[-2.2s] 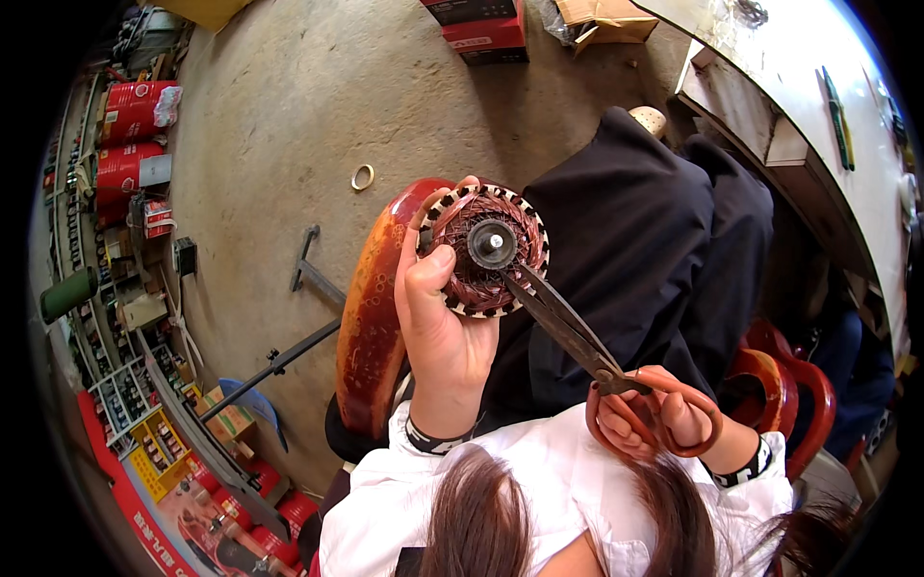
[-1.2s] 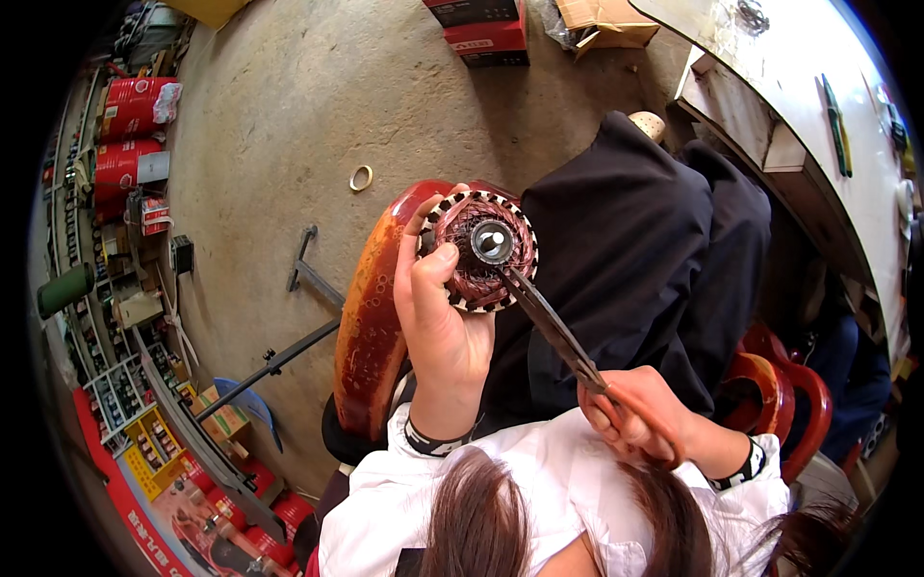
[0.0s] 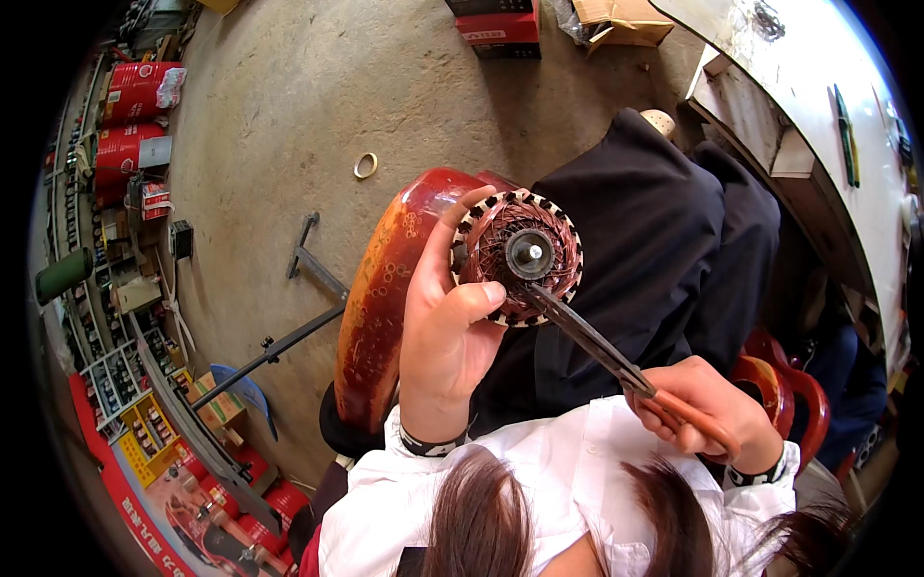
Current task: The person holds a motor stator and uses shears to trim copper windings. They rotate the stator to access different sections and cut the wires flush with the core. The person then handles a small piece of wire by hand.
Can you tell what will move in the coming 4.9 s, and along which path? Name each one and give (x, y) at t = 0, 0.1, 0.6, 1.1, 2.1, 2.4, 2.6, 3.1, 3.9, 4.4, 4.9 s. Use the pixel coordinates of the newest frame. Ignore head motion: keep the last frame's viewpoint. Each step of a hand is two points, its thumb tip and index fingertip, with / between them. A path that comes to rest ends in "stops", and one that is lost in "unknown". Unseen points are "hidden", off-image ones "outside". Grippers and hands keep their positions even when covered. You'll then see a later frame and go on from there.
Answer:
round motor stator with copper windings: (518, 257) (519, 257) (519, 262) (522, 270) (522, 265) (520, 266) (519, 266) (509, 276) (513, 245) (501, 255) (463, 304)
orange-handled metal shears: (638, 382) (639, 384) (646, 382) (654, 349) (658, 349) (655, 352) (653, 356) (652, 347) (669, 226) (625, 184) (507, 178)
left hand: (501, 292)/(488, 195) (500, 293)/(491, 195) (506, 296)/(501, 192) (490, 264)/(506, 201) (488, 257)/(504, 203) (487, 258)/(498, 202) (491, 261)/(496, 199) (487, 270)/(496, 206) (481, 251)/(473, 187) (445, 280)/(452, 197) (453, 340)/(440, 240)
right hand: (653, 443)/(662, 423) (646, 460)/(663, 419) (648, 457)/(683, 401) (657, 376)/(690, 337) (662, 394)/(682, 343) (661, 401)/(681, 349) (657, 414)/(676, 359) (664, 389)/(684, 340) (612, 314)/(638, 289) (547, 264)/(586, 254) (496, 305)/(500, 246)

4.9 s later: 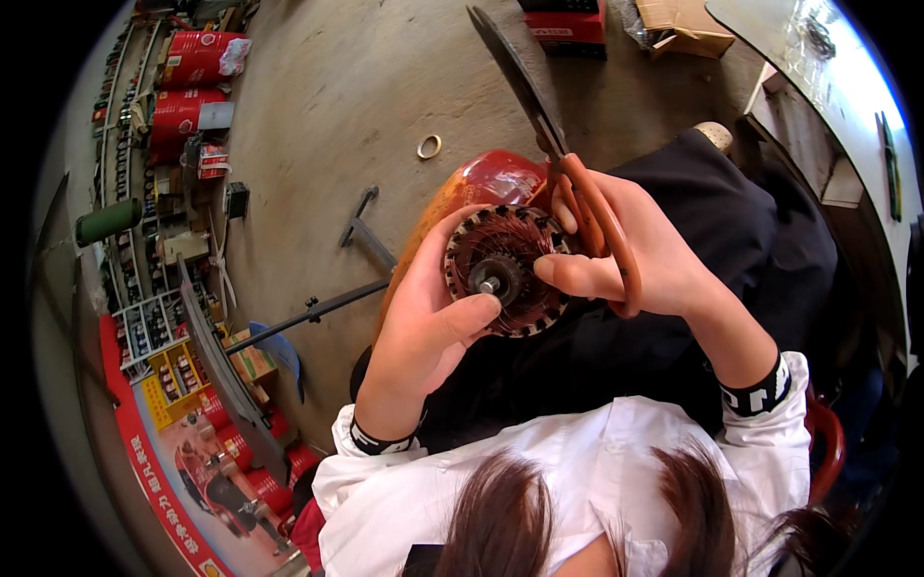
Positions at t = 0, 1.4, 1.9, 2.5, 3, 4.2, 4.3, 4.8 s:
round motor stator with copper windings: (508, 270) (594, 184) (581, 186) (570, 190) (566, 188) (555, 182) (550, 183) (581, 185)
orange-handled metal shears: (560, 159) (710, 310) (707, 302) (692, 303) (674, 310) (671, 309) (657, 314) (672, 296)
left hand: (495, 296)/(495, 212) (606, 208)/(563, 146) (589, 211)/(549, 148) (579, 215)/(536, 149) (578, 215)/(534, 147) (572, 214)/(509, 140) (568, 212)/(507, 143) (569, 199)/(553, 155)
right hand: (539, 270)/(550, 223) (788, 298)/(695, 389) (763, 345)/(703, 363) (701, 380)/(723, 319) (682, 387)/(701, 323) (681, 387)/(695, 326) (659, 401)/(683, 326) (665, 388)/(689, 310)

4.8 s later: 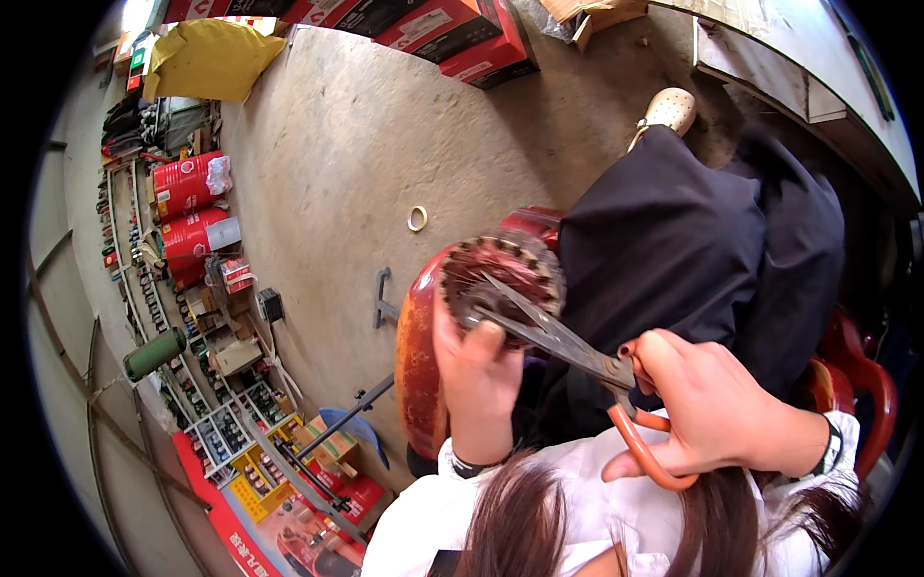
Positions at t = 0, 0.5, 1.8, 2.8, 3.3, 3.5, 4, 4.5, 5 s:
round motor stator with copper windings: (500, 287) (470, 287) (465, 289) (478, 285) (470, 282) (469, 283) (467, 286) stops
orange-handled metal shears: (614, 371) (618, 378) (597, 376) (582, 372) (592, 384) (591, 384) (593, 381) (593, 382) (587, 386)
left hand: (481, 319)/(472, 259) (472, 328)/(435, 257) (469, 326)/(428, 258) (453, 319)/(449, 266) (430, 309)/(447, 260) (430, 311)/(443, 261) (447, 314)/(434, 261) (456, 322)/(431, 263) (458, 325)/(432, 270)
right hand: (603, 470)/(644, 370) (619, 472)/(658, 369) (588, 442)/(635, 375) (567, 442)/(615, 368) (580, 453)/(634, 388) (578, 453)/(636, 385) (580, 451)/(638, 383) (580, 444)/(634, 388) (572, 451)/(625, 398)

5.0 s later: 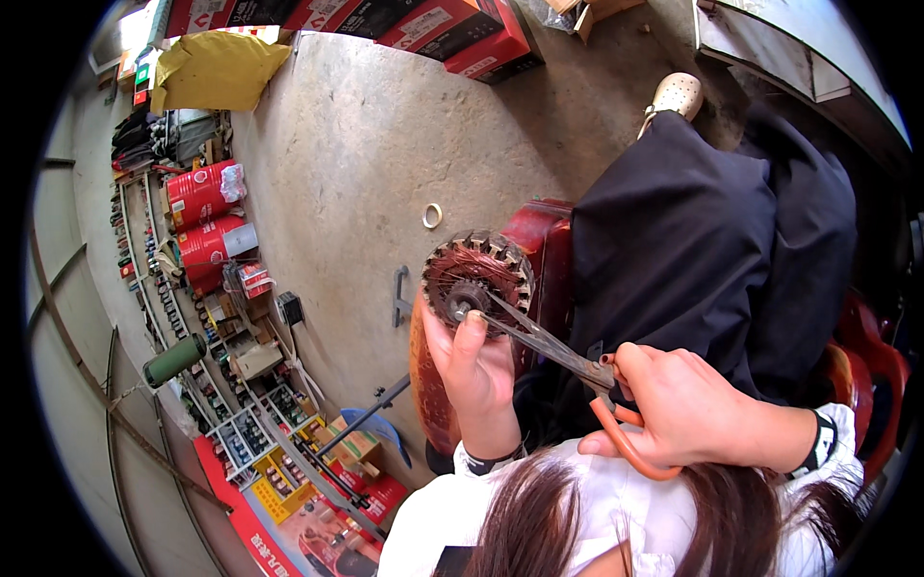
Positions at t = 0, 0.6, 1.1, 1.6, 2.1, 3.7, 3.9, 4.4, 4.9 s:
round motor stator with copper windings: (478, 283) (460, 306) (467, 311) (469, 303) (473, 303) (473, 297) stops
orange-handled metal shears: (599, 375) (626, 387) (625, 386) (630, 380) (628, 376) (615, 388) (614, 388) (614, 387) (603, 378)
left hand: (468, 316)/(443, 263) (482, 356)/(405, 276) (499, 364)/(409, 279) (504, 344)/(418, 271) (505, 341)/(429, 263) (437, 314)/(455, 262) (434, 312)/(455, 262) (433, 309)/(457, 258) (456, 312)/(449, 260)
right hand: (585, 441)/(639, 386) (623, 460)/(647, 385) (620, 460)/(648, 384) (624, 448)/(657, 385) (622, 445)/(664, 384) (609, 461)/(651, 396) (606, 458)/(649, 397) (608, 450)/(651, 395) (597, 452)/(646, 399)

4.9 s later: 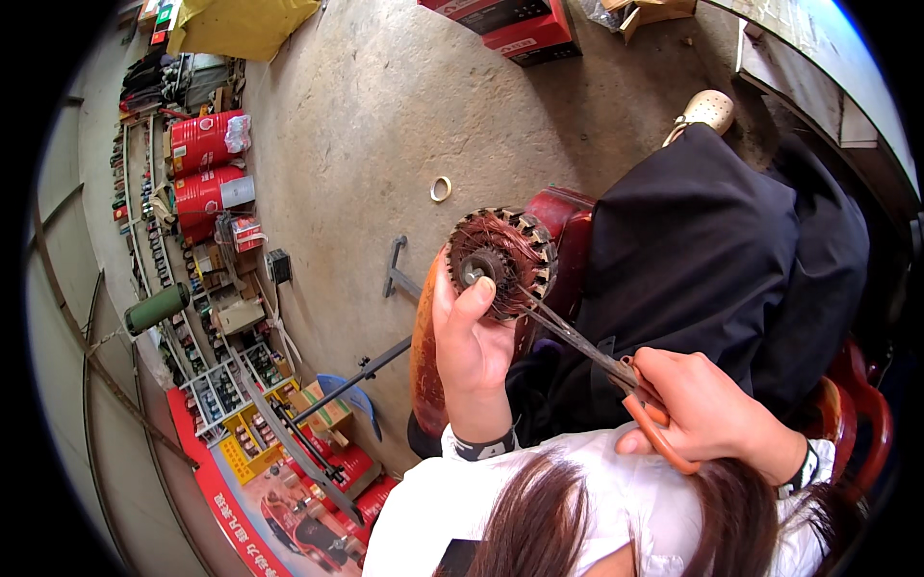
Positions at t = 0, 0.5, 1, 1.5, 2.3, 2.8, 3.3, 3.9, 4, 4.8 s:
round motor stator with copper windings: (501, 264) (483, 268) (484, 269) (471, 260) (489, 248) (490, 244) (502, 252) (499, 260) (499, 260) (513, 235)
orange-handled metal shears: (622, 374) (611, 389) (604, 391) (584, 388) (583, 378) (582, 374) (599, 368) (605, 367) (605, 367) (830, 230)
left hand: (482, 283)/(476, 229) (492, 319)/(424, 246) (484, 319)/(434, 248) (458, 299)/(433, 245) (442, 262)/(470, 224) (440, 250)/(473, 217) (471, 265)/(476, 230) (499, 287)/(467, 233) (500, 287)/(467, 233) (516, 263)/(481, 200)
right hand: (609, 448)/(659, 400) (598, 459)/(649, 408) (588, 457)/(631, 407) (559, 458)/(601, 391) (561, 445)/(608, 387) (559, 443)/(610, 393) (573, 431)/(628, 391) (581, 431)/(634, 385) (581, 430)/(635, 386) (785, 285)/(812, 285)

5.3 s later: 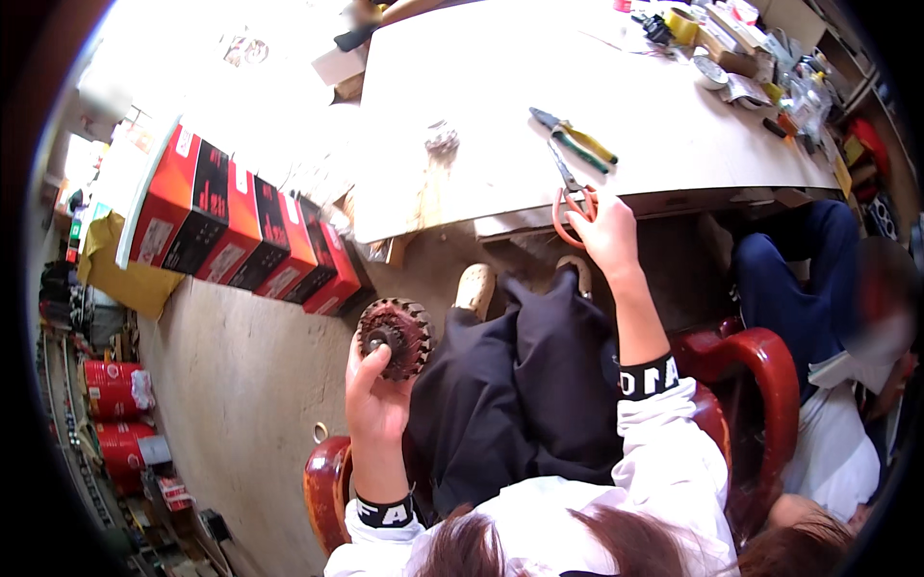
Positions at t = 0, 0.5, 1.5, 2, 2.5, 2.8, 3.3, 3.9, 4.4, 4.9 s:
round motor stator with copper windings: (393, 339) (476, 183) (489, 154) (506, 160) (504, 168) (504, 170) (487, 154) (448, 148) (309, 351) (277, 509)
orange-handled metal shears: (572, 189) (624, 138) stops
thin piece of copper wire: hidden hidden hidden (539, 182) (584, 154) (600, 123) (565, 133) (503, 154) (427, 239) hidden
left hand: (385, 350)/(380, 315) (483, 181)/(473, 169) (489, 155)/(468, 144) (497, 159)/(496, 159) (487, 166)/(492, 164) (489, 170)/(495, 167) (469, 158)/(479, 151) (426, 176)/(435, 154) (284, 392)/(290, 349) (272, 537)/(264, 501)
right hand: (570, 213)/(588, 199) (623, 160)/(631, 147) (525, 169)/(515, 162) (534, 182)/(537, 184) (586, 154)/(585, 157) (599, 123)/(598, 125) (606, 156)/(613, 162) (513, 141)/(512, 144) (424, 229)/(419, 235) (286, 474)/(278, 452)

